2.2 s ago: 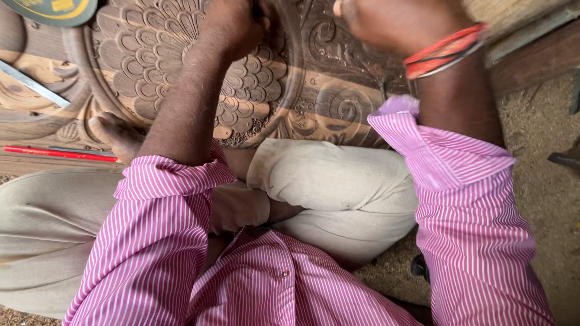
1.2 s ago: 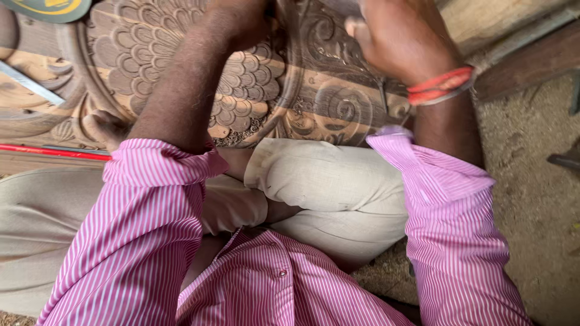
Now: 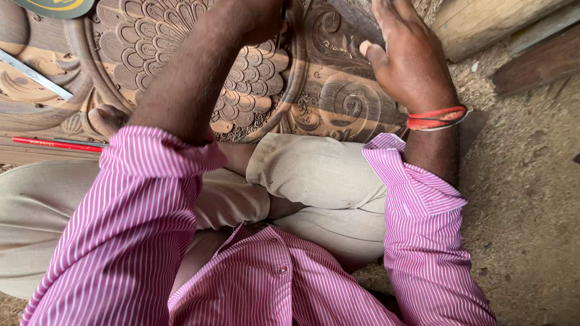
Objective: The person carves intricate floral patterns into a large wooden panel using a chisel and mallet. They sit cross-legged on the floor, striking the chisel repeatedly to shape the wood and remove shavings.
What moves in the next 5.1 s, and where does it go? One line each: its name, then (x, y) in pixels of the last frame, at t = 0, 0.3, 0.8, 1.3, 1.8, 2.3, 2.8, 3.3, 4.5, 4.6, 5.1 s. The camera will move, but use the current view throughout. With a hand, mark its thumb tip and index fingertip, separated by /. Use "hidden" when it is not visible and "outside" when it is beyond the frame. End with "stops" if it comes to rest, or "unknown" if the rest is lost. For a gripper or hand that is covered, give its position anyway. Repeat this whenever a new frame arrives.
dark wooden mallet stick: (355, 16) (377, 19) (389, 22) (353, 32) (372, 36) (361, 40) (353, 49) (393, 48) (376, 57) (351, 64) (366, 66)
thin metal carving chisel: (284, 11) hidden hidden hidden hidden (290, 21) (293, 22) (305, 17) (306, 23) (306, 24) (313, 25)
left hand: (279, 14)/(277, 6) (273, 18)/(264, 10) (273, 24)/(263, 16) (276, 27)/(269, 11) (274, 29)/(273, 17) (278, 21)/(284, 11) (275, 22)/(282, 12) (281, 28)/(280, 19) unknown
right hand: (366, 46)/outside (373, 31)/(386, 11) (370, 27)/(382, 19) (358, 48)/outside (353, 53)/outside (361, 72)/(404, 23) (346, 81)/(380, 37) (364, 68)/(414, 23) (349, 91)/(394, 50) (340, 100)/(377, 53) (340, 100)/(391, 52)

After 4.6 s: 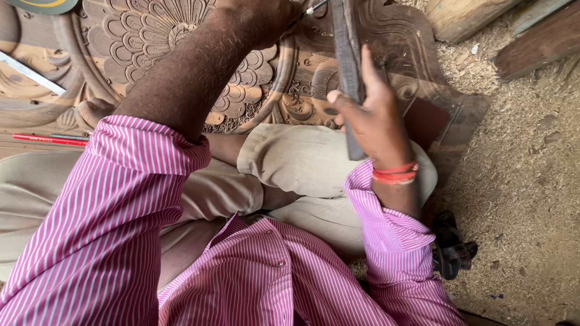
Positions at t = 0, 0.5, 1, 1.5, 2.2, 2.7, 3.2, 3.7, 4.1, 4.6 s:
dark wooden mallet stick: (347, 56) (364, 58) (350, 62) (355, 71) (334, 90) (337, 115) (322, 158) (298, 173) (296, 202) (349, 169)
thin metal carving chisel: (304, 14) (311, 15) (305, 26) (295, 21) (200, 54) (149, 80) (112, 125) (178, 176) (209, 219) (203, 197)
left hand: (284, 20)/(281, 7) (292, 19)/(278, 15) (280, 31)/(282, 29) (284, 34)/(282, 28) (199, 66)/(194, 66) (162, 87)/(164, 79) (128, 123)/(123, 116) (206, 198)/(204, 183) (221, 232)/(207, 213) (224, 188)/(225, 180)
right hand: (335, 95)/(375, 44) (337, 96)/(391, 41) (331, 100)/(384, 50) (330, 103)/(374, 52) (322, 116)/(346, 72) (324, 131)/(324, 121) (315, 170)/(318, 157) (289, 191)/(294, 165) (287, 218)/(286, 186) (330, 186)/(334, 171)

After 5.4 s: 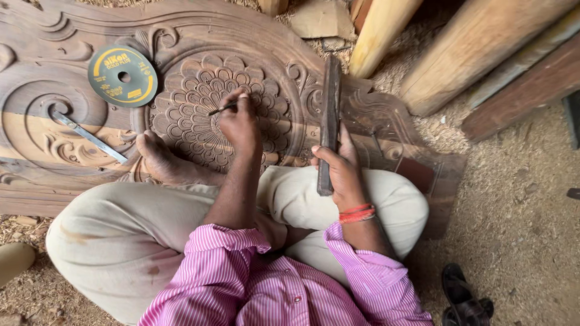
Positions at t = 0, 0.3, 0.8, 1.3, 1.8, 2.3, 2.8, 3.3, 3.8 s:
dark wooden mallet stick: (330, 122) (329, 122) (327, 116) (224, 66) (236, 69) (240, 60) (219, 60) (241, 58) (224, 44)
left hand: (242, 94)/(242, 89) (245, 94)/(244, 87) (248, 92)/(248, 84) (253, 89)/(251, 95) (254, 90)/(249, 95) (251, 87)/(247, 101) (251, 87)/(248, 103) (251, 85)/(245, 93) (249, 84)/(243, 88)
right hand: (316, 147)/(328, 117) (315, 148)/(328, 118) (313, 150)/(334, 111) (261, 75)/(238, 38) (249, 65)/(231, 37) (243, 60)/(243, 37) (237, 53)/(239, 35) (246, 34)/(243, 32) (245, 30)/(240, 23)

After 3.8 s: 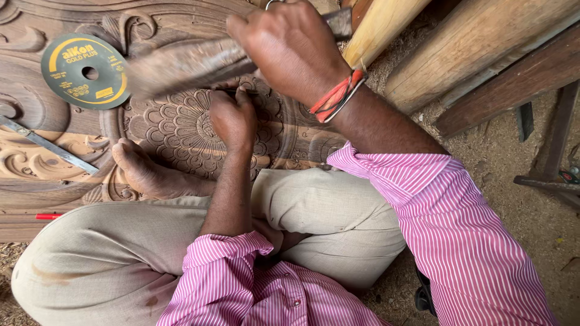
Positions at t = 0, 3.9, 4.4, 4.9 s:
dark wooden mallet stick: (231, 56) (298, 36) (323, 30) (310, 42)
left hand: (241, 91)/(234, 94) (254, 79)/(245, 75) stops
right hand: (253, 44)/(250, 36) (322, 43)/(324, 32) (328, 46)/(340, 40) (336, 53)/(341, 37)

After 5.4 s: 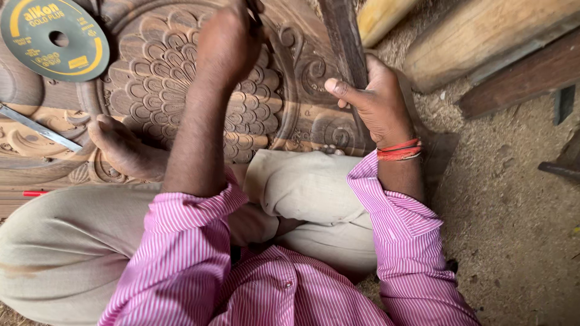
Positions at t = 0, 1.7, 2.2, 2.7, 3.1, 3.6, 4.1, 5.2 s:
dark wooden mallet stick: (347, 50) (358, 50) (354, 50) (350, 50) (354, 54) (371, 56) (353, 57) (344, 62)
left hand: (255, 26)/(250, 13) (263, 45)/(253, 42) (260, 46)/(253, 46) (270, 50)/(257, 44) (269, 55)/(256, 47) (266, 58)/(257, 49) (268, 58)/(261, 49) (273, 57)/(272, 51)
right hand: (330, 76)/(339, 56) (337, 49)/(353, 40) unknown

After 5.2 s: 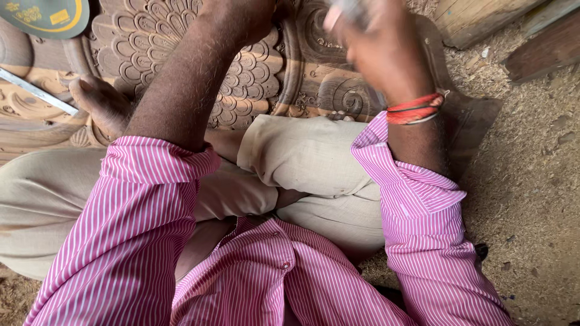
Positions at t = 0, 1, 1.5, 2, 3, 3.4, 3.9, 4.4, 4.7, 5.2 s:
dark wooden mallet stick: (352, 11) (380, 16) (347, 19) (353, 15) (332, 52) (333, 45) (383, 78) (393, 56) (369, 32) (351, 10)
thin metal carving chisel: hidden hidden (294, 5) (212, 15) (132, 115) (110, 158) (85, 214) (56, 161) (183, 42) (213, 34)
left hand: (276, 10)/(275, 3) (274, 8)/(274, 1) (275, 3)/outside (211, 24)/(208, 13) (159, 114)/(153, 110) (144, 149)/(138, 142) (86, 200)/(96, 197) (64, 125)/(76, 120) (194, 23)/(190, 5) (220, 17)/(217, 2)
right hand: (339, 15)/(348, 3) outside (335, 26)/outside (340, 48)/outside (347, 93)/(358, 68) (323, 115)/(366, 92) (326, 113)/(344, 107) (353, 77)/(357, 67) (332, 59)/(337, 49) (313, 58)/(319, 40)

